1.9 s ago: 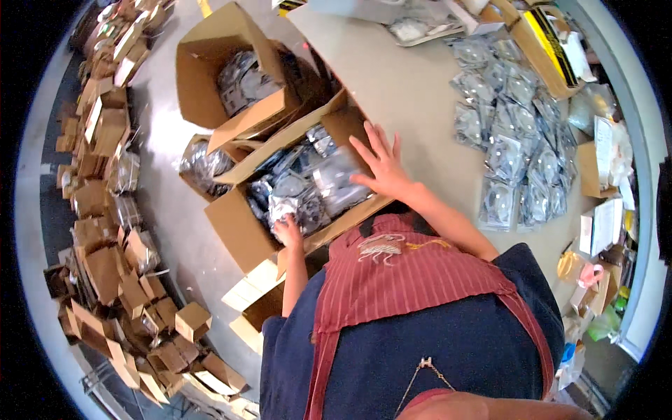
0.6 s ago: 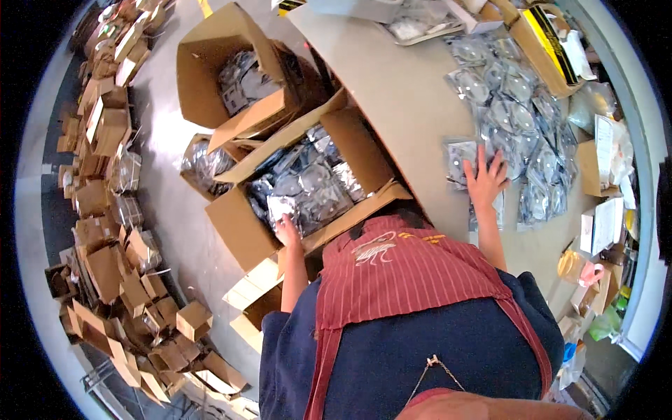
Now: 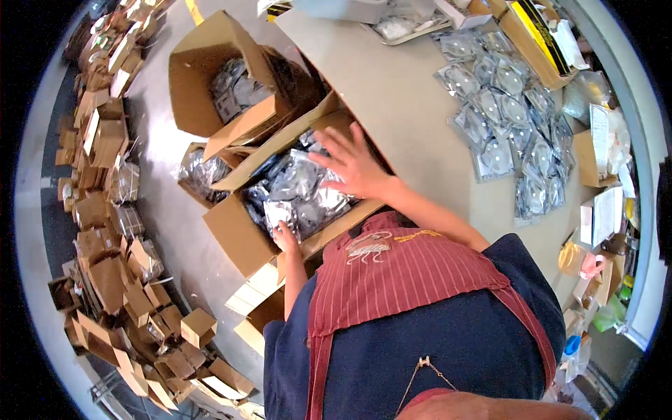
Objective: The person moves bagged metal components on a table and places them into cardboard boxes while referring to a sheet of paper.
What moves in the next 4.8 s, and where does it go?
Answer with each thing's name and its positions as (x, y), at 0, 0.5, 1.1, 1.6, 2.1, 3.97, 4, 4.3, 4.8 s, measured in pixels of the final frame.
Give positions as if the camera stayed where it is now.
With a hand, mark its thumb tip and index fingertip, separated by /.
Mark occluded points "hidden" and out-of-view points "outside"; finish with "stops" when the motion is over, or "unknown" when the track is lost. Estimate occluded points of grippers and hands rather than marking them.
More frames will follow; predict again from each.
bagged metal part: hidden hidden (486, 120) (471, 121) (404, 133) hidden hidden hidden hidden
left hand: (281, 217)/(279, 224) (340, 195)/(327, 176) (275, 203)/(282, 198) (299, 182)/(282, 172) (320, 200)/(301, 182) (369, 178)/(363, 165) (369, 176)/(364, 165) (348, 157)/(369, 156) (277, 215)/(275, 212)
right hand: (334, 174)/(323, 147) (460, 137)/(475, 118) (338, 188)/(322, 170) (446, 120)/(460, 102) (426, 107)/(436, 73) (494, 163)/(510, 160) (485, 159)/(502, 156) (392, 150)/(407, 133) (455, 105)/(475, 89)

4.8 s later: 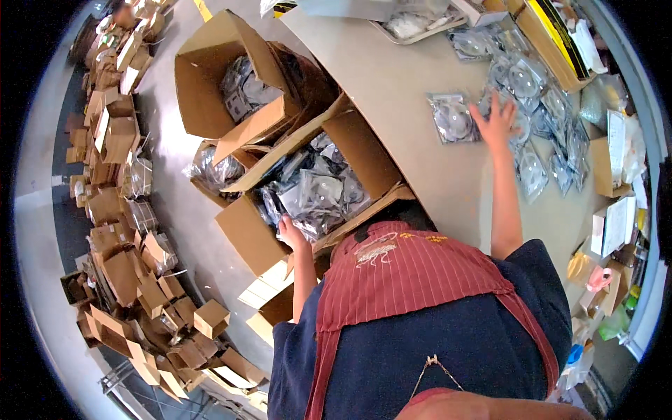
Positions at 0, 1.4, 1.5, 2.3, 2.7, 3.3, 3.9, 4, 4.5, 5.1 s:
bagged metal part: (530, 173) (530, 173) (530, 173) (504, 163) (370, 169) hidden hidden hidden hidden hidden
bunch of bagged metal parts: hidden (521, 86) (521, 86) (521, 86) (521, 86) (523, 90) (414, 121) (376, 134) (340, 161) hidden
bagged metal part: hidden hidden hidden hidden hidden hidden (479, 116) (479, 116) (479, 116) (428, 144)
bunch of bagged metal parts: hidden hidden hidden hidden hidden hidden (467, 61) (467, 61) (467, 61) (438, 75)
left hand: (290, 212)/(289, 209) (415, 205)/(403, 168) (414, 205)/(403, 168) (407, 205)/(402, 169) (404, 207)/(404, 177) (408, 206)/(400, 168) (408, 206)/(399, 170) (407, 207)/(400, 176) (410, 207)/(397, 168) (405, 206)/(396, 170)
right hand: (472, 109)/(493, 93) (436, 115)/(450, 90) (422, 131)/(430, 105) (509, 162)/(523, 151) (390, 174)/(396, 144) (526, 84)/(545, 75) (413, 125)/(430, 101) (380, 141)/(397, 113) (468, 85)/(480, 62) (430, 107)/(441, 89)

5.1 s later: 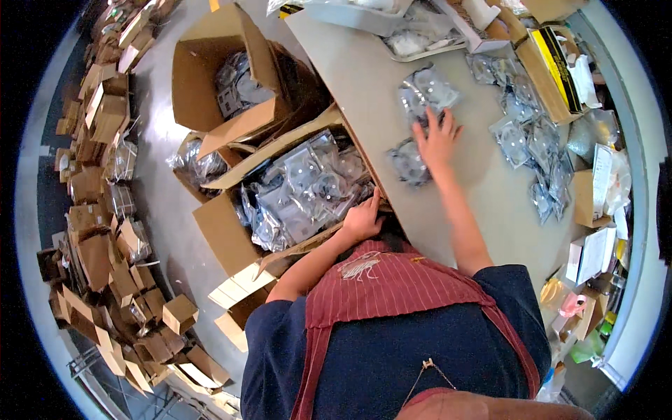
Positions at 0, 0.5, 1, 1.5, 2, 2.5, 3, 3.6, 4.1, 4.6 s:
bagged metal part: (410, 163) (397, 169) (375, 178) hidden hidden hidden hidden hidden hidden hidden
bunch of bagged metal parts: (427, 94) (414, 104) (395, 149) hidden hidden hidden hidden hidden hidden hidden
bunch of bagged metal parts: hidden hidden (537, 152) (537, 152) (537, 152) (514, 159) (425, 144) (362, 169) (309, 189) hidden
left hand: (381, 222)/(375, 185) (390, 217)/(376, 196) (379, 199)/(375, 207) (385, 208)/(379, 202) (378, 207)/(375, 199) (372, 205)/(368, 200) (381, 206)/(376, 199) (393, 228)/(393, 217) (359, 204)/(362, 197) (310, 225)/(271, 198)
right hand: (416, 126)/(428, 109) (417, 116)/(423, 90) (393, 179)/(410, 133) (410, 174)/(425, 139) (559, 201)/(572, 207) (513, 173)/(530, 169) (425, 158)/(451, 141) (363, 191)/(377, 162) (332, 149)/(326, 134) (330, 225)/(298, 191)

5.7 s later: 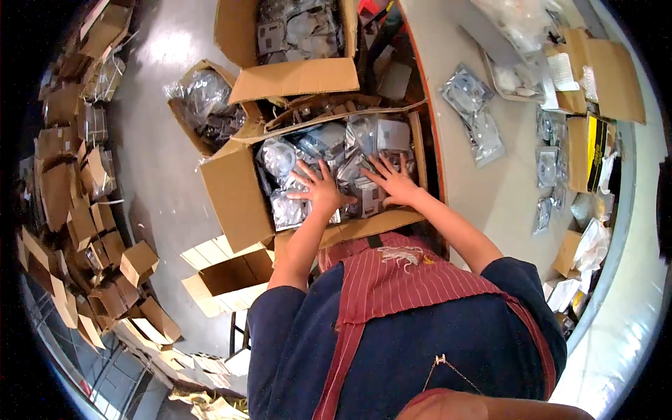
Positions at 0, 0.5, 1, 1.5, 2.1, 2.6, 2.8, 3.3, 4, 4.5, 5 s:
bagged metal part: (465, 91) (465, 91) (461, 93) (479, 129) (388, 157) hidden hidden hidden hidden hidden hidden
bagged metal part: (485, 139) (485, 139) (489, 136) (486, 182) (406, 190) hidden hidden hidden hidden hidden hidden
bagged metal part: (543, 214) (543, 214) (543, 214) (526, 216) (444, 170) hidden hidden hidden hidden hidden hidden
bunch of bagged metal parts: hidden hidden hidden (536, 162) (536, 162) (536, 162) (536, 162) (536, 162) (503, 177) (499, 179) (483, 182)
bagged metal part: hidden hidden hidden hidden hidden hidden hidden hidden (561, 137) (550, 134) (537, 181)
left hand: (354, 201)/(318, 159) (381, 191)/(385, 160) (465, 148)/(481, 111) (456, 198)/(489, 158) (366, 192)/(385, 179) (332, 220)/(324, 203) (363, 200)/(362, 158) (355, 185)/(362, 152) (471, 202)/(491, 161) (468, 193)/(480, 158) (398, 148)/(391, 139)
right hand: (387, 203)/(365, 168) (411, 202)/(409, 177) (538, 199)/(560, 198) (522, 206)/(539, 203) (420, 194)/(437, 168) (473, 164)/(477, 151) (529, 147)/(551, 139) (546, 138)/(557, 137) (490, 140)/(509, 132) (516, 129)/(529, 120) (504, 161)/(522, 162)

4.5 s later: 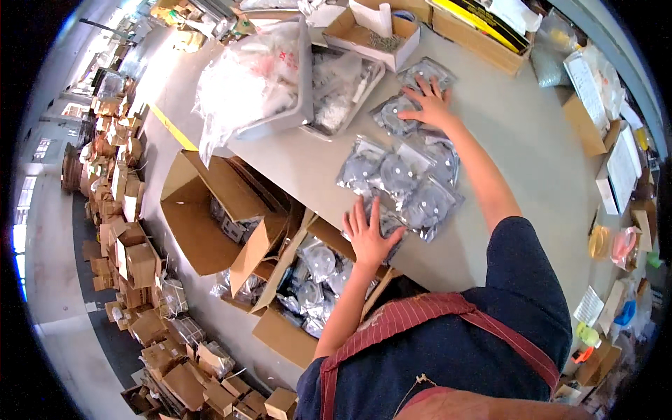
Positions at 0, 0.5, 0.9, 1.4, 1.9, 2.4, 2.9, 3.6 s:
bunch of bagged metal parts: (420, 187) (408, 207) (380, 230) (381, 245) (368, 253) (327, 285) hidden hidden
bagged metal part: (363, 166) (363, 166) (363, 166) (363, 166) (363, 166) (363, 166) (360, 182) hidden
bagged metal part: (427, 78) (459, 137) (450, 161) (450, 161) (450, 161) (450, 161) (450, 161) (437, 152)
left hand: (403, 229)/(378, 198) (321, 255)/(315, 251) (348, 254)/(341, 250) (349, 253)/(360, 247) (339, 262)/(347, 258) (318, 317)/(312, 318) (354, 289)/(309, 291) (351, 280)/(304, 282)
right hand: (403, 118)/(408, 89) (418, 159)/(436, 136) (410, 191)/(421, 171) (408, 232)/(408, 213) (400, 241)/(390, 221) (353, 247)/(346, 238) (375, 196)/(368, 170) (454, 171)/(441, 147)

